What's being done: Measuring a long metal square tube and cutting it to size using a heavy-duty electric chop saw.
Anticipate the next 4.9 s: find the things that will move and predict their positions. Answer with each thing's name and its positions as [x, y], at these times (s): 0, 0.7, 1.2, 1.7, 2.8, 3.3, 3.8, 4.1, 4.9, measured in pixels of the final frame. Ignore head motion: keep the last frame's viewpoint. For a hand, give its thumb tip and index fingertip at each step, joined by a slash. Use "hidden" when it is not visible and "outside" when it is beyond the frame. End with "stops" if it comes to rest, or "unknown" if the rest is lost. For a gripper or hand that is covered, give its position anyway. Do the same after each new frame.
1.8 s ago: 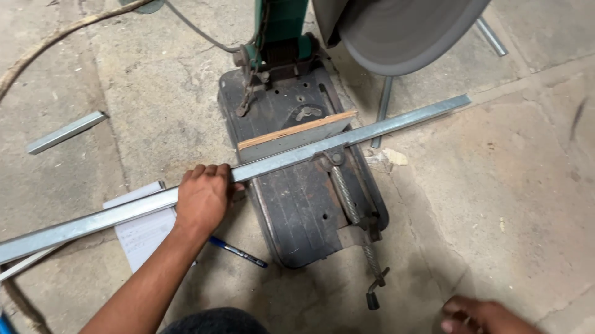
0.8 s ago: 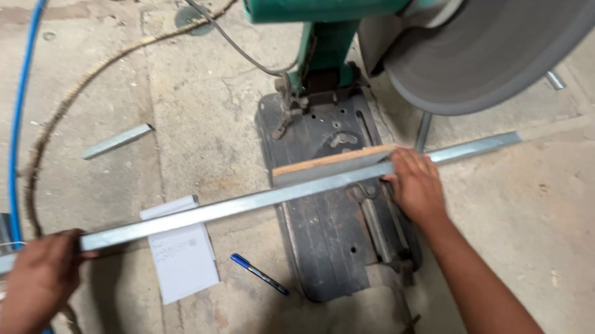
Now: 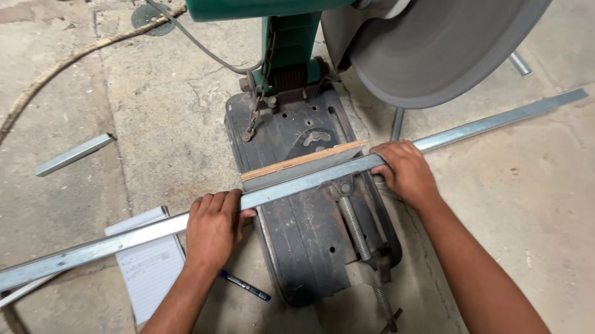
long metal square tube: [270, 194] [268, 199] [277, 188] [291, 186] [299, 181] stops
red and silver tape measure: hidden hidden hidden outside [366, 256] [347, 262] [300, 209] [282, 203] [283, 196]
left hand: [251, 210]/[237, 191] [178, 238]/[173, 218] [242, 210]/[232, 193] [251, 213]/[239, 199] [419, 266]/[408, 235] [402, 290]/[355, 287] [321, 224]/[313, 222] [312, 212]/[289, 219] [313, 200]/[290, 199]
right hand: [371, 169]/[373, 151] [422, 156]/[424, 139] [466, 134]/[465, 126] outside [402, 270]/[410, 247] [391, 278]/[378, 269] [573, 165]/[548, 163] outside/[576, 142] [465, 162]/[460, 154]

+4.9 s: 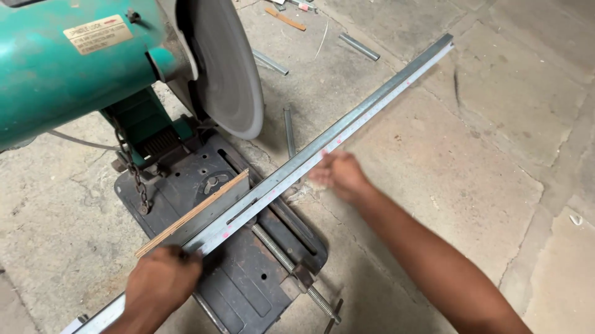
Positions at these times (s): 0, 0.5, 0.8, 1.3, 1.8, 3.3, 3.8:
long metal square tube: [223, 221] [223, 221] [223, 221] [223, 221] [223, 221] [193, 249] [196, 243]
red and silver tape measure: [189, 257] [198, 242] [180, 265] [154, 277] [146, 282] [143, 286] [141, 281]
left hand: [200, 253]/[184, 261] [213, 234]/[188, 249] [192, 260]/[174, 271] [164, 279]/[150, 285] [157, 277]/[144, 291] [144, 280]/[131, 284] [150, 269]/[132, 279]
right hand: [325, 158]/[323, 152] [331, 133]/[328, 135] [349, 125]/[348, 133] [331, 134]/[327, 141] [322, 137]/[322, 150] [268, 188]/[265, 194] [278, 173]/[276, 182]

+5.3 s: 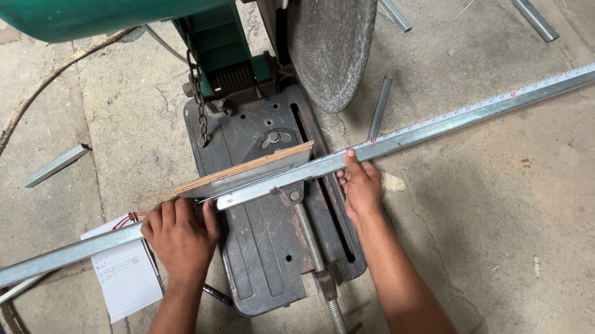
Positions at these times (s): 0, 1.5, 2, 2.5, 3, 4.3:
long metal square tube: [256, 189] [258, 191] [257, 194] [256, 197] [279, 170] [248, 199]
red and silver tape measure: [195, 206] [199, 206] [196, 212] [199, 215] [218, 200] hidden
small plywood board: [246, 172] [246, 172] [246, 172] [246, 172] [246, 172] [237, 182]
left hand: [207, 203]/[188, 201] [210, 204]/[190, 207] [210, 206]/[189, 208] [213, 207]/[192, 212] [234, 186]/[219, 185] [207, 224]/[179, 213]
right hand: [350, 151]/[343, 161] [349, 151]/[343, 162] [348, 154]/[343, 165] [401, 150]/[395, 152] [476, 135]/[458, 125] [298, 190]/[313, 145]

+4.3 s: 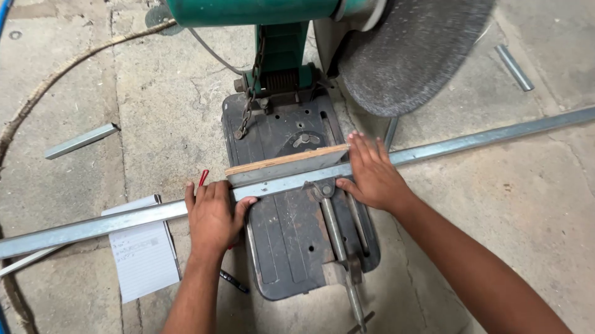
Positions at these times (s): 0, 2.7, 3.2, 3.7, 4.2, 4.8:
long metal square tube: [274, 186] [271, 206] [264, 203] [261, 196] [267, 184] [268, 190]
small plywood board: [288, 164] [290, 176] [280, 171] [275, 170] [273, 167] [279, 171]
left hand: [254, 198]/[226, 187] [287, 288]/[275, 304] [238, 198]/[215, 192] [236, 199]/[214, 188] [249, 199]/[216, 177] [258, 206]/[224, 185]
right hand: [339, 178]/[355, 141] [340, 191]/[337, 150] [329, 188]/[329, 149] [324, 183]/[331, 160] outside/[367, 288] [345, 329]/[360, 309]

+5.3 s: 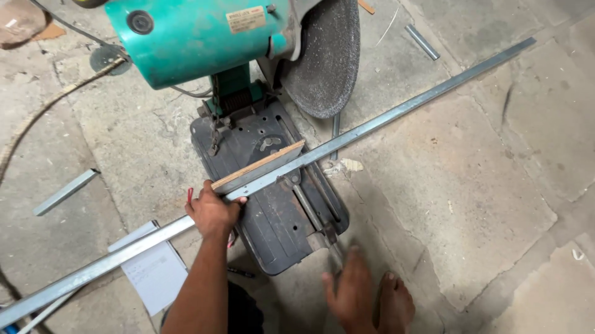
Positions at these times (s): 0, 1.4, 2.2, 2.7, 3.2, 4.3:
long metal square tube: [249, 187] [246, 188] [244, 188] [237, 188] [237, 195] [237, 198]
green chop saw head: [246, 32] [246, 32] [246, 32] [246, 32] [255, 40] [286, 127]
left hand: [246, 201]/[211, 186] [241, 203]/[207, 187] [241, 199]/[214, 188] [236, 202]/[212, 188] [235, 208]/[204, 191] [225, 216]/[205, 212]
right hand: [349, 269]/[374, 261] [331, 275]/[338, 269] [326, 129]/[336, 117] [454, 39]/[440, 41] outside [342, 190]/[344, 207]

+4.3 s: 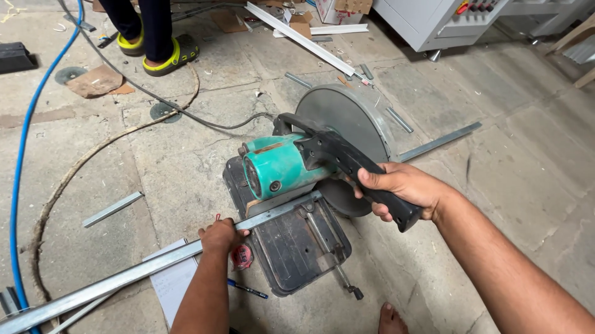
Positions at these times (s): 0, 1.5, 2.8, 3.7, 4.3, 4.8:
long metal square tube: [260, 219] [274, 218] [270, 224] stops
green chop saw head: [311, 156] [328, 179] [322, 182] [325, 179] [321, 180] [320, 181]
right hand: [360, 169]/[359, 189] [376, 225]/[373, 218] [372, 228]/[371, 224] [379, 231]/[374, 225] [376, 231]/[372, 224] [374, 230]/[370, 225]

